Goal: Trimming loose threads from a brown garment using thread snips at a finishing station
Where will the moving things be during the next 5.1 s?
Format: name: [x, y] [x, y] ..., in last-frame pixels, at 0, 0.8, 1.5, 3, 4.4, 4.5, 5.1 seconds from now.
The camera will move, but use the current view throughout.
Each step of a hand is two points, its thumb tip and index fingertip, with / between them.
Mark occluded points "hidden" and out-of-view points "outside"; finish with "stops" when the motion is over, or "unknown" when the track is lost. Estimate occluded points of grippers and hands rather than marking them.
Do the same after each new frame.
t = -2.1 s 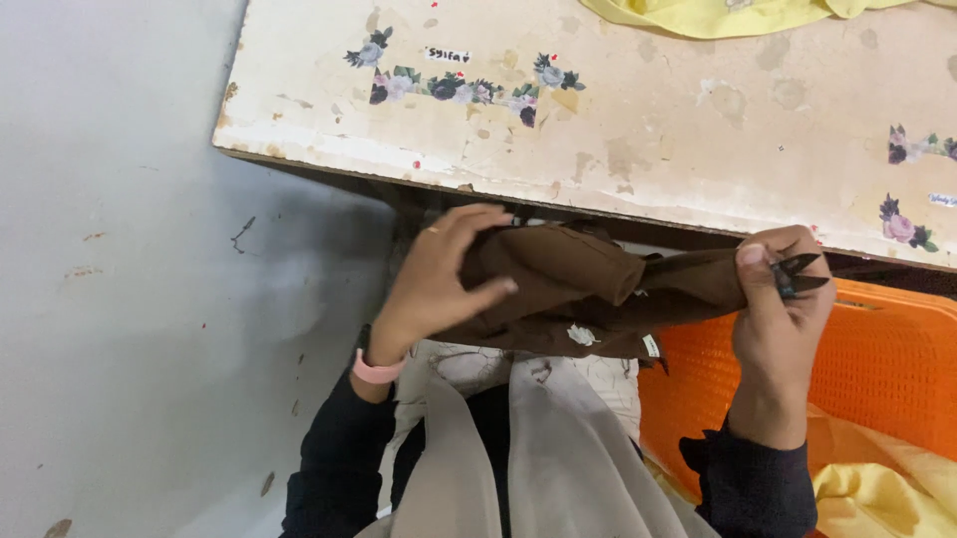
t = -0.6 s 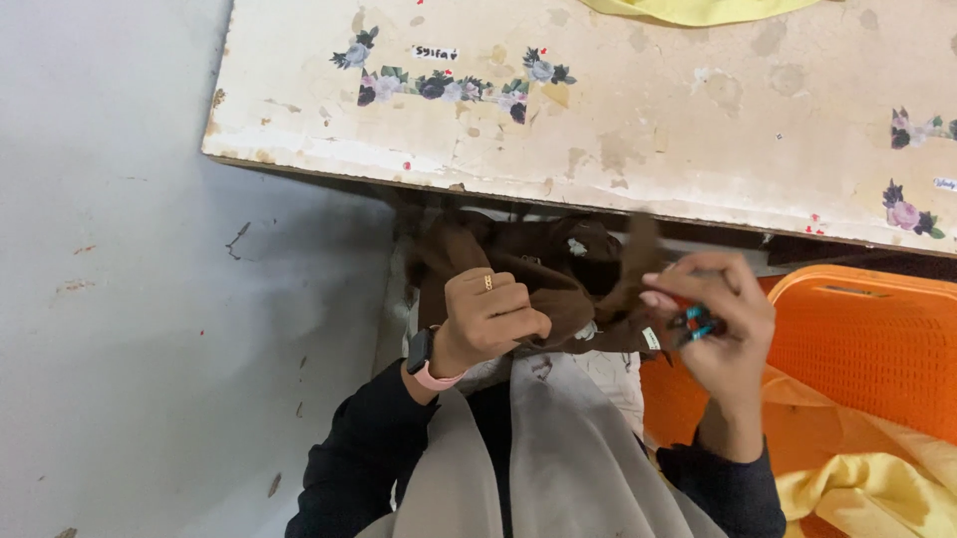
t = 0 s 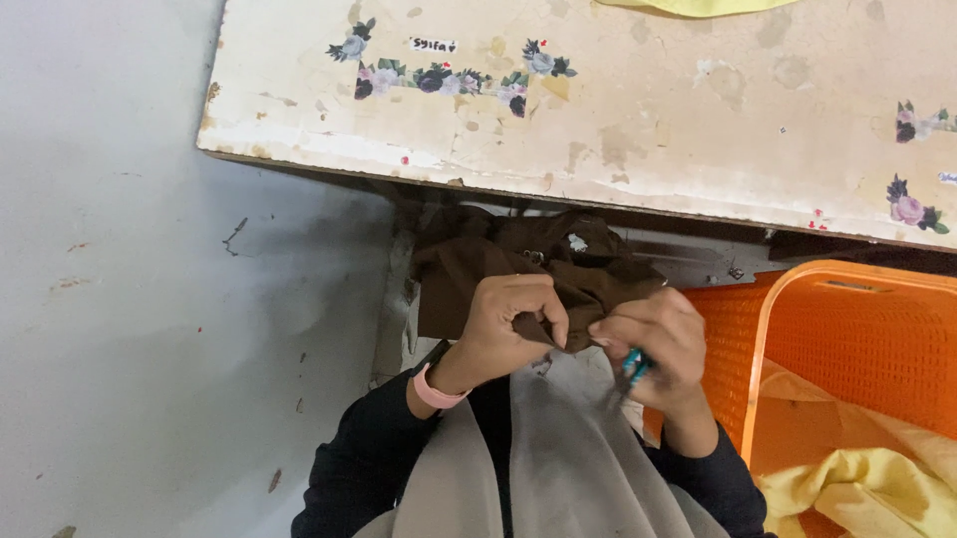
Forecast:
teal and black thread snips: [632, 371] [660, 375] [617, 321] [618, 323] [687, 287] [682, 302] [639, 336]
left hand: [588, 316]/[562, 345] [541, 294]/[523, 327] [550, 310]/[514, 334] [534, 310]/[526, 343] [522, 272]/[528, 286] [518, 273]/[530, 282] [486, 293]/[509, 285]
right hand: [608, 341]/[596, 334] [613, 373]/[613, 390] [598, 315]/[614, 309] [604, 323]/[625, 309] [650, 253]/[640, 270] [637, 277]/[636, 279] [605, 353]/[629, 312]

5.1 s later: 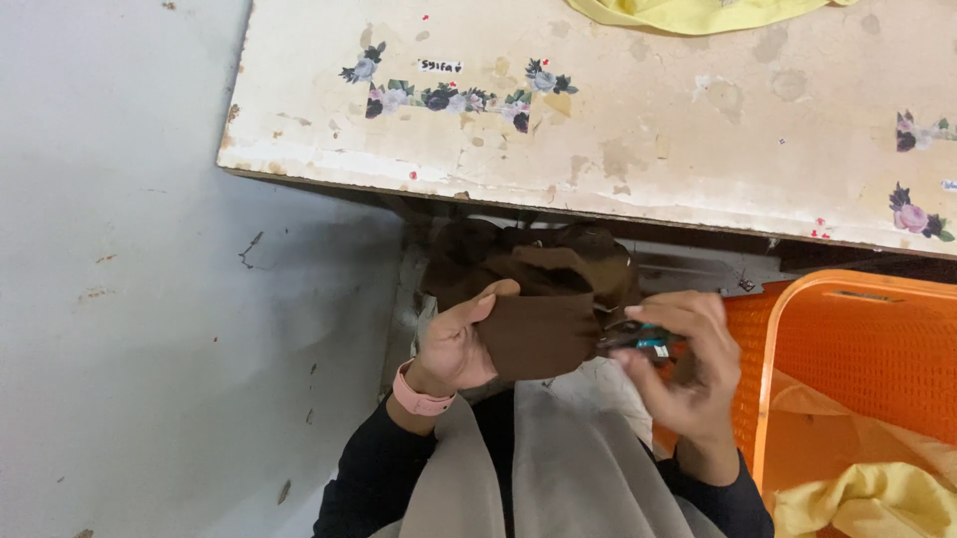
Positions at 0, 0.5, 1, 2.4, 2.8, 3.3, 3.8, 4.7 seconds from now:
brown garment: [535, 296] [539, 299] [538, 295] [519, 274] [522, 271] [523, 275] [560, 302] [565, 301]
teal and black thread snips: [640, 339] [624, 332] [616, 330] [611, 313] [610, 314] [604, 321] [800, 317] [728, 292]
left hand: [492, 300]/[514, 292] [509, 321]/[531, 319] [511, 318]/[529, 321] [567, 310]/[567, 298] [561, 302]/[572, 304] [576, 308]/[588, 312] [507, 321]/[507, 317] [545, 287]/[506, 309]
right hand: [607, 356]/[630, 316] [609, 328]/[617, 314] [613, 328]/[620, 316] [608, 308]/[618, 301] [609, 308]/[626, 301] [609, 313]/[616, 311] [756, 288]/[776, 306] [699, 284]/[737, 272]

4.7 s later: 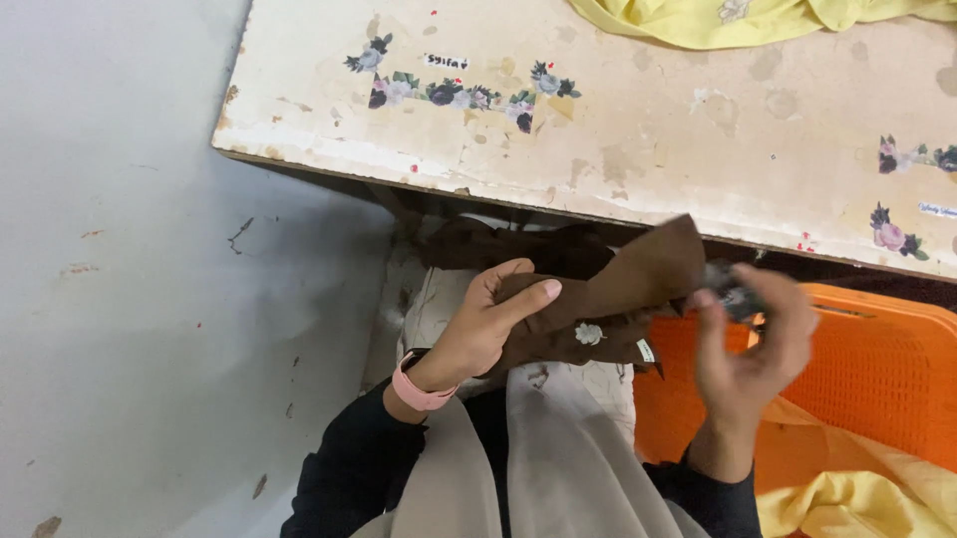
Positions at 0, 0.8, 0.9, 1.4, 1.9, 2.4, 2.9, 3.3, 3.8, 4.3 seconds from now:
brown garment: [571, 299] [564, 282] [566, 282] [616, 302] [403, 273] [527, 296] [509, 283] [488, 279] [493, 281] [530, 298]
teal and black thread snips: [730, 297] [652, 341] [664, 339] [925, 354] [728, 313] [842, 356] [786, 362] [657, 315] [623, 312] [805, 326]
left hand: [553, 284]/[512, 305] [579, 315]/[515, 333] [576, 318]/[512, 334] [543, 311]/[531, 306] [177, 345]/[118, 326] [400, 252]/[407, 248] [618, 343]/[616, 310] [597, 313]/[542, 303] [607, 329]/[565, 316] [497, 280]/[455, 282]
right hand: [701, 288]/[739, 278] [610, 327]/[613, 322] [627, 324]/[629, 321] [891, 295]/[893, 350] [683, 302]/[689, 289] [773, 314]/[774, 325] [728, 337]/[733, 335] [652, 308]/[671, 296] [648, 306]/[635, 307] [764, 294]/[770, 308]

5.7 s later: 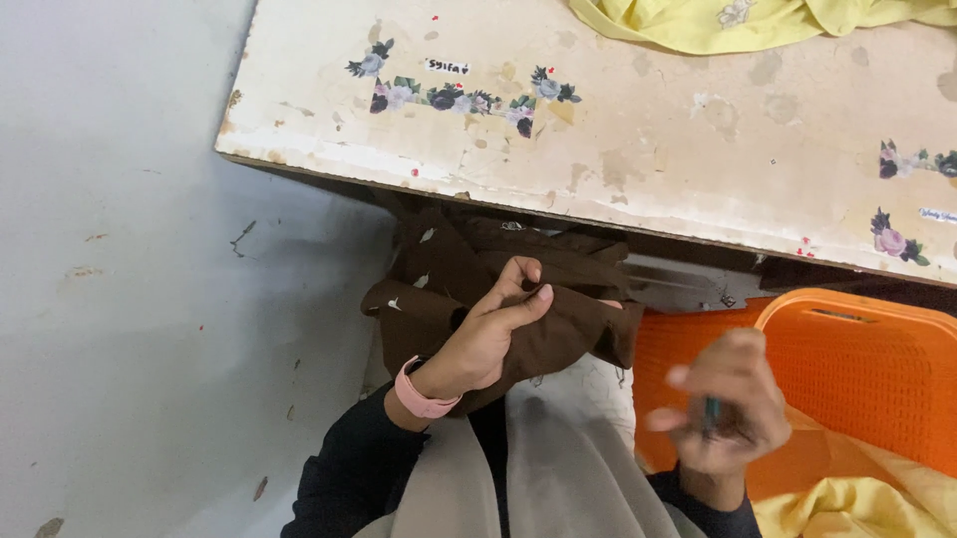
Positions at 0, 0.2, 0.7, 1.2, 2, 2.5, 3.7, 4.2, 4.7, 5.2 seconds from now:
teal and black thread snips: [710, 411] [659, 340] [652, 324] [632, 324] [635, 334] [637, 350] [717, 378] [643, 325] [624, 333] [657, 353]
left hand: [546, 293]/[534, 291] [545, 294]/[538, 288] [530, 285]/[549, 282] [534, 286]/[556, 282] [541, 299]/[567, 285] [547, 309]/[576, 295] [555, 307]/[574, 273] [546, 297]/[566, 261] [555, 307]/[577, 263] [569, 328]/[579, 296]
right hand: [655, 395]/[674, 376] [653, 333]/[677, 326] [660, 318]/[660, 313] [640, 320]/[650, 315] [630, 331]/[639, 317] [644, 355]/[657, 337] [687, 340]/[685, 334] [658, 316]/[658, 310] [644, 327]/[641, 316] [616, 335]/[624, 320]

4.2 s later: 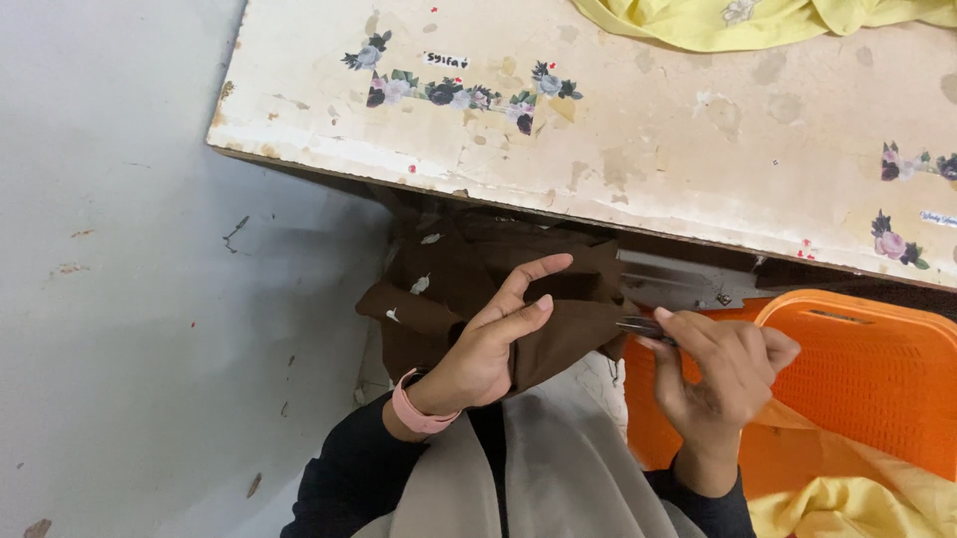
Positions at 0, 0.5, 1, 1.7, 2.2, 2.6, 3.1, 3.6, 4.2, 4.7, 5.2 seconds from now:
brown garment: [486, 291] [488, 295] [485, 292] [532, 311] [498, 282] [494, 280] [492, 285] stops
teal and black thread snips: [644, 329] [626, 337] [659, 357] [803, 321] [753, 259] [616, 309] [608, 313] [604, 319] [609, 319] [652, 355] [631, 334]
left hand: [547, 299]/[568, 262] [556, 310]/[579, 265] [571, 332]/[581, 300] [499, 309]/[465, 302] [573, 361]/[605, 311] [582, 341]/[603, 271] [582, 357]/[601, 273] [576, 363]/[597, 274] [585, 384]/[609, 284] [596, 380]/[604, 277] [576, 368]/[586, 264]
right hand: [661, 320]/[660, 314] [646, 331]/[644, 320] [618, 339]/[626, 324] [769, 295]/[769, 321] [708, 239]/[750, 222] [647, 321]/[636, 311] [633, 324]/[615, 315] [629, 330]/[612, 320] [616, 326]/[623, 318] [599, 337]/[608, 332] [609, 341]/[623, 315]

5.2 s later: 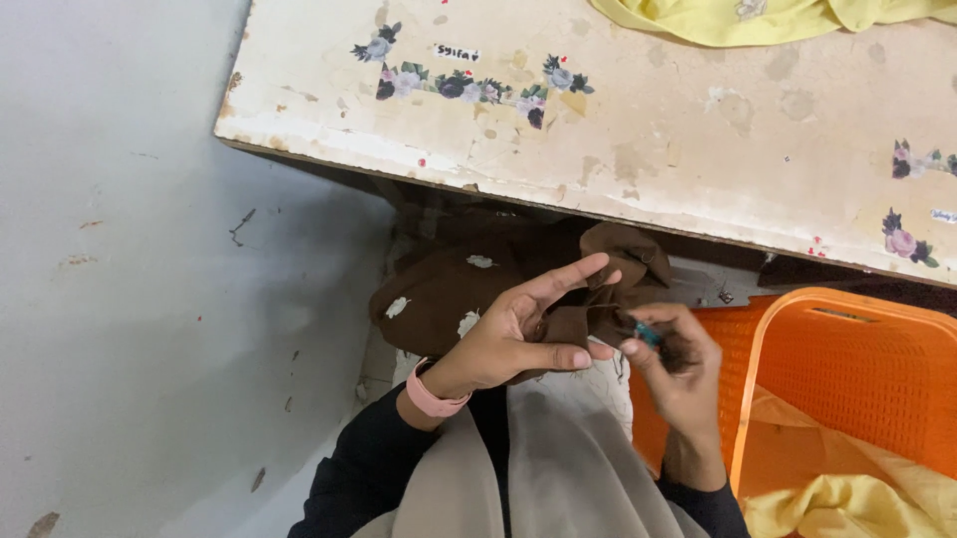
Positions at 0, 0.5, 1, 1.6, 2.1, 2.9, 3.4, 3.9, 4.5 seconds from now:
brown garment: [501, 284] [502, 285] [507, 284] [508, 286] [522, 279] [505, 273] [509, 273] [510, 274] [502, 275]
teal and black thread snips: [643, 330] [632, 326] [632, 327] [631, 321] [659, 316] [593, 311] [588, 305] [588, 312] [587, 324]
left hand: [590, 364]/[602, 259] [596, 369]/[611, 265] [600, 365]/[614, 262] [601, 373]/[620, 268] [585, 309]/[574, 296] [511, 265]/[513, 263] [524, 282]/[521, 278] [527, 290]/[522, 286] [524, 283]/[528, 288]
right hand: [620, 337]/[635, 312] [609, 327]/[614, 313] [611, 328]/[615, 310] [617, 323]/[617, 310] [618, 296]/[624, 299] [573, 307]/[594, 286] [577, 301]/[587, 288] [581, 305]/[586, 293] [572, 323]/[585, 306]

